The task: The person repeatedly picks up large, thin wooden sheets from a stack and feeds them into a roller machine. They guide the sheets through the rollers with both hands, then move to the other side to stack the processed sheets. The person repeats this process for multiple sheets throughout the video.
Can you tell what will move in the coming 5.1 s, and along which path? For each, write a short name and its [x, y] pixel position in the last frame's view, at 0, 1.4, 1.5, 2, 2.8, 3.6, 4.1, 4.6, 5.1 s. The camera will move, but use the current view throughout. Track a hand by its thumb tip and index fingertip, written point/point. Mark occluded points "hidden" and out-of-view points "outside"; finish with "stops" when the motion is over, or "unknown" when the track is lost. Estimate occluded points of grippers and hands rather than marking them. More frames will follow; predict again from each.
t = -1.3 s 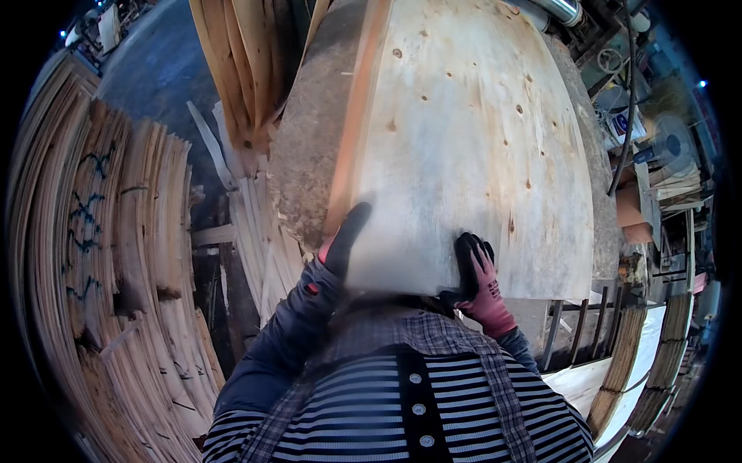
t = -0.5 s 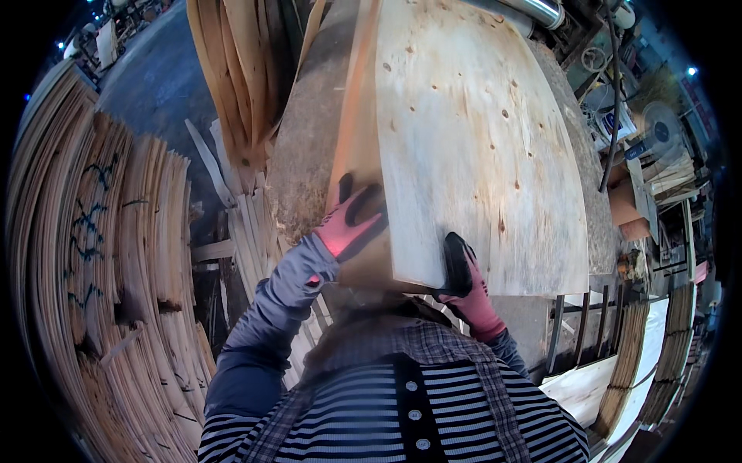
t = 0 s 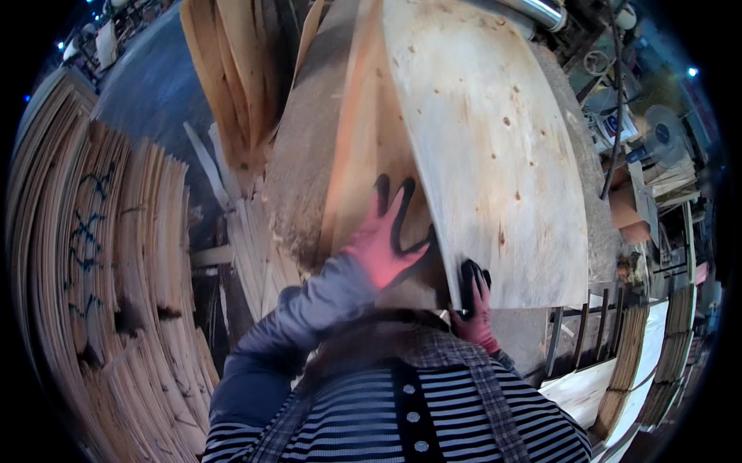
pale veneer sheet with small knots: [493, 150] [483, 4] [483, 4] hidden hidden hidden hidden hidden hidden
pale greyish veneer sheet: [377, 150] [485, 195] [493, 198] [515, 71] [490, 40] hidden hidden hidden hidden
veneer sheet with large oval knot: hidden [376, 191] [376, 191] [376, 191] [496, 167] [495, 182] [499, 103] [517, 43] [486, 27]
veneer sheet with dark corner knot: hidden hidden hidden hidden hidden hidden [427, 279] [427, 279] [500, 171]
left hand: [419, 250]/[394, 183] [434, 277]/[443, 234] [379, 251]/[372, 215] [331, 256]/[321, 235] [336, 256]/[328, 219] [346, 249]/[356, 213] [344, 258]/[318, 225] [341, 248]/[327, 217] [479, 240]/[452, 164]
right hand: [453, 306]/[472, 273] [529, 337]/[545, 310] [523, 358]/[542, 330] [492, 202]/[498, 171] [447, 324]/[458, 278] [459, 316]/[476, 254] [465, 265]/[474, 231] [443, 147]/[459, 119] [477, 310]/[492, 279]

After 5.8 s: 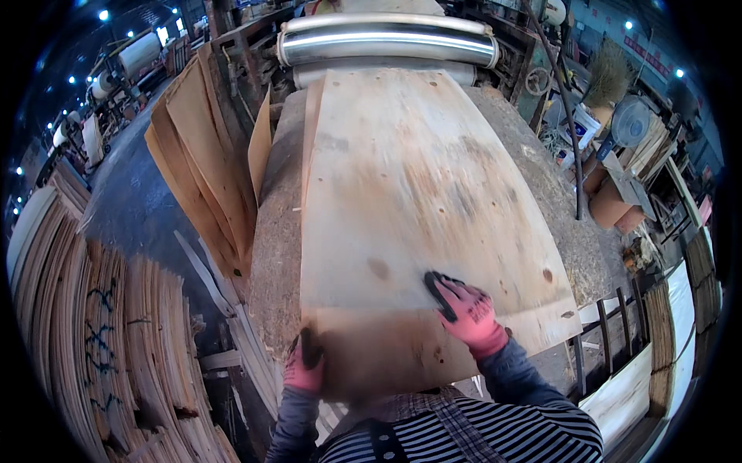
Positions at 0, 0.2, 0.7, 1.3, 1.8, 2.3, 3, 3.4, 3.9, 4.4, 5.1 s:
veneer sheet with dark corner knot: [417, 185] [418, 152] [395, 124] hidden hidden hidden hidden hidden hidden hidden hidden
veneer sheet with grey streaks: [400, 350] [400, 350] [406, 268] [399, 298] [420, 225] [438, 128] [408, 84] hidden hidden hidden hidden
plain tan veneer sheet: hidden hidden hidden hidden hidden [420, 268] [452, 246] [427, 210] [420, 212] [425, 200] [418, 201]
thin stack of orange veneer sheets: [310, 150] [310, 150] [310, 150] [310, 150] [310, 150] [310, 150] [310, 150] [310, 150] [311, 233] [332, 200] [535, 206]
left hand: [324, 355]/[303, 330] [316, 352]/[302, 333] [333, 361]/[313, 330] [341, 344]/[360, 331] [359, 349]/[332, 319] [333, 350]/[320, 333] [394, 381]/[400, 348] [322, 331]/[314, 318] [364, 368]/[339, 340] [362, 358]/[345, 324] [383, 340]/[362, 302]
right hand: [441, 310]/[439, 281] [423, 252]/[421, 227] [417, 361]/[412, 318] [448, 390]/[459, 347] [449, 358]/[455, 325] [405, 237]/[422, 207] [493, 382]/[504, 357] [434, 368]/[436, 337] [426, 364]/[427, 339] [417, 368]/[416, 333] [527, 342]/[535, 312]

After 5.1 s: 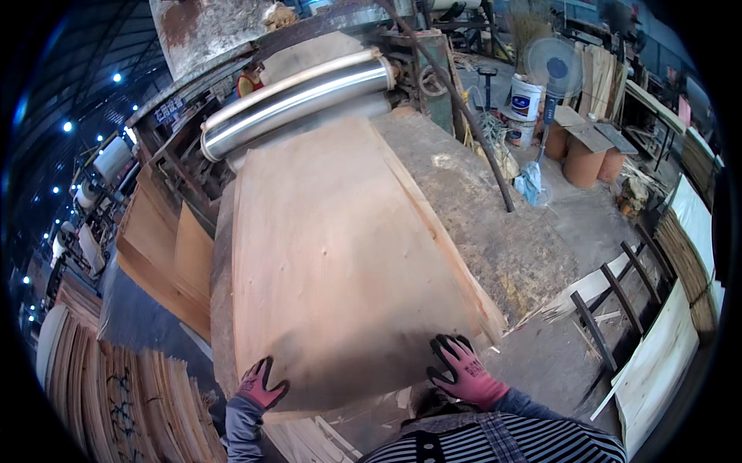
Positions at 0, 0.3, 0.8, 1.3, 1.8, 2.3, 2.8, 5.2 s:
left hand: [286, 387]/[268, 359] [442, 347]/[436, 310] [516, 228]/[490, 212] [506, 211]/[485, 203] [506, 210]/[484, 203] [558, 298]/[540, 299] [540, 401]/[516, 415] unknown
right hand: [435, 379]/[439, 346] [488, 374]/[495, 337] [613, 295]/[616, 266] [605, 244]/[602, 222] [578, 220]/[566, 206] [598, 253]/[584, 238] [570, 354]/[550, 347] outside

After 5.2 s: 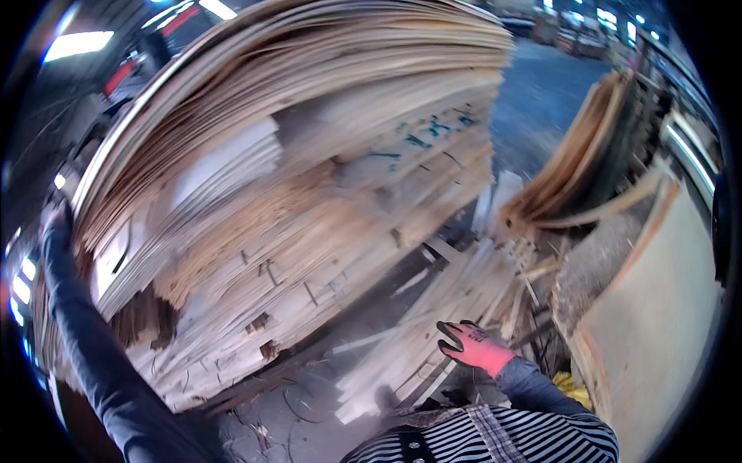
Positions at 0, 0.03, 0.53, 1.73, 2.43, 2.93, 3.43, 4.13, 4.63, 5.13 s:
bundle of pale streaked veneer sheets: [255, 29] [246, 34] [195, 61] [414, 377] [439, 210] [422, 194] [474, 262] [573, 402] [579, 395] [626, 352]
left hand: [61, 192]/[53, 190] [60, 195]/[52, 193] [70, 220]/[74, 206] [104, 349]/[115, 307] [272, 425]/[280, 391] unknown
right hand: [445, 348]/[445, 325] [447, 345]/[445, 322] [436, 338]/[438, 303] [577, 264]/[550, 253] [591, 297]/[584, 280] [589, 345]/[588, 326] [614, 451]/[632, 413] unknown

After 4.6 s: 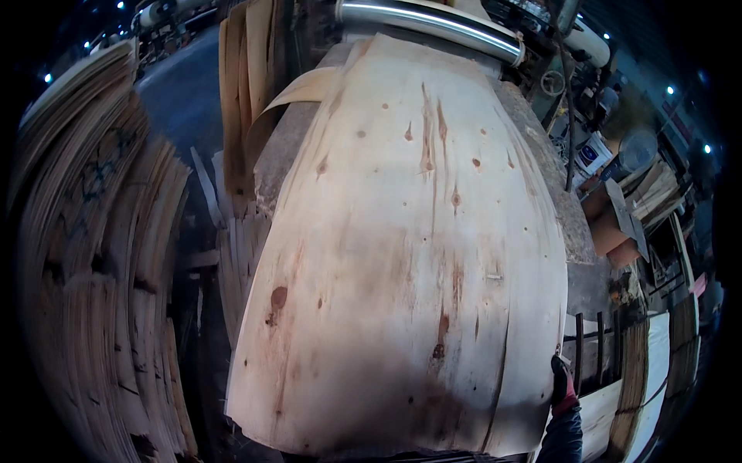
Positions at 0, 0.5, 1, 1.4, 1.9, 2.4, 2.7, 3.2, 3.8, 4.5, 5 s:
bundle of pale streaked veneer sheets: [412, 243] [416, 182] [409, 151] [409, 151] [387, 163] stops
veneer sheet with reddish-brown streaks: hidden hidden hidden hidden [371, 94] [422, 62] [425, 83] [429, 65] [433, 53] [435, 57] [435, 59]
right hand: [557, 357]/[545, 356] [552, 254]/[542, 261] [506, 201]/[518, 170] [465, 233]/[477, 198] [465, 209]/[471, 178] [462, 119]/[467, 99] [420, 192]/[424, 170] [426, 151]/[427, 129] [431, 147]/[431, 127] [422, 161]/[424, 142] [420, 163]/[423, 145]

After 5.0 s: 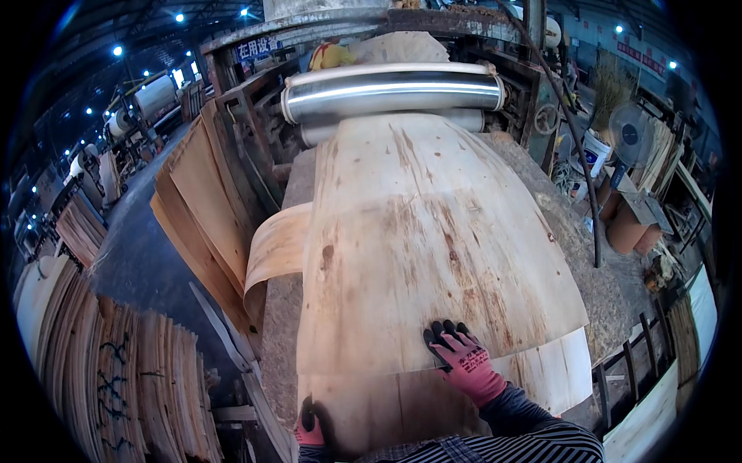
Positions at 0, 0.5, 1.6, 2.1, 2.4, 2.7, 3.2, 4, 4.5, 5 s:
veneer sheet with reddish-brown streaks: [427, 237] [424, 235] [427, 207] [451, 235] [403, 219] [385, 218] [394, 161] hidden hidden hidden
pale veneer sheet with tan edge: hidden hidden hidden hidden hidden hidden [433, 283] [427, 322] [423, 343] [420, 326]
left hand: [317, 407]/[313, 399] [317, 408]/[316, 401] [324, 410]/[310, 396] [333, 350]/[311, 320] [269, 292]/[269, 270] [269, 292]/[273, 277] [316, 267]/[303, 238] [319, 400]/[308, 388] [298, 395]/[313, 383] [320, 389]/[310, 372]
right hand: [436, 370]/[435, 344] [435, 358]/[432, 331] [437, 287]/[429, 267] [443, 286]/[433, 266] [466, 334]/[467, 309] [461, 327]/[461, 301] [447, 239]/[434, 219] outside [446, 454]/[460, 421] [480, 446]/[500, 408]

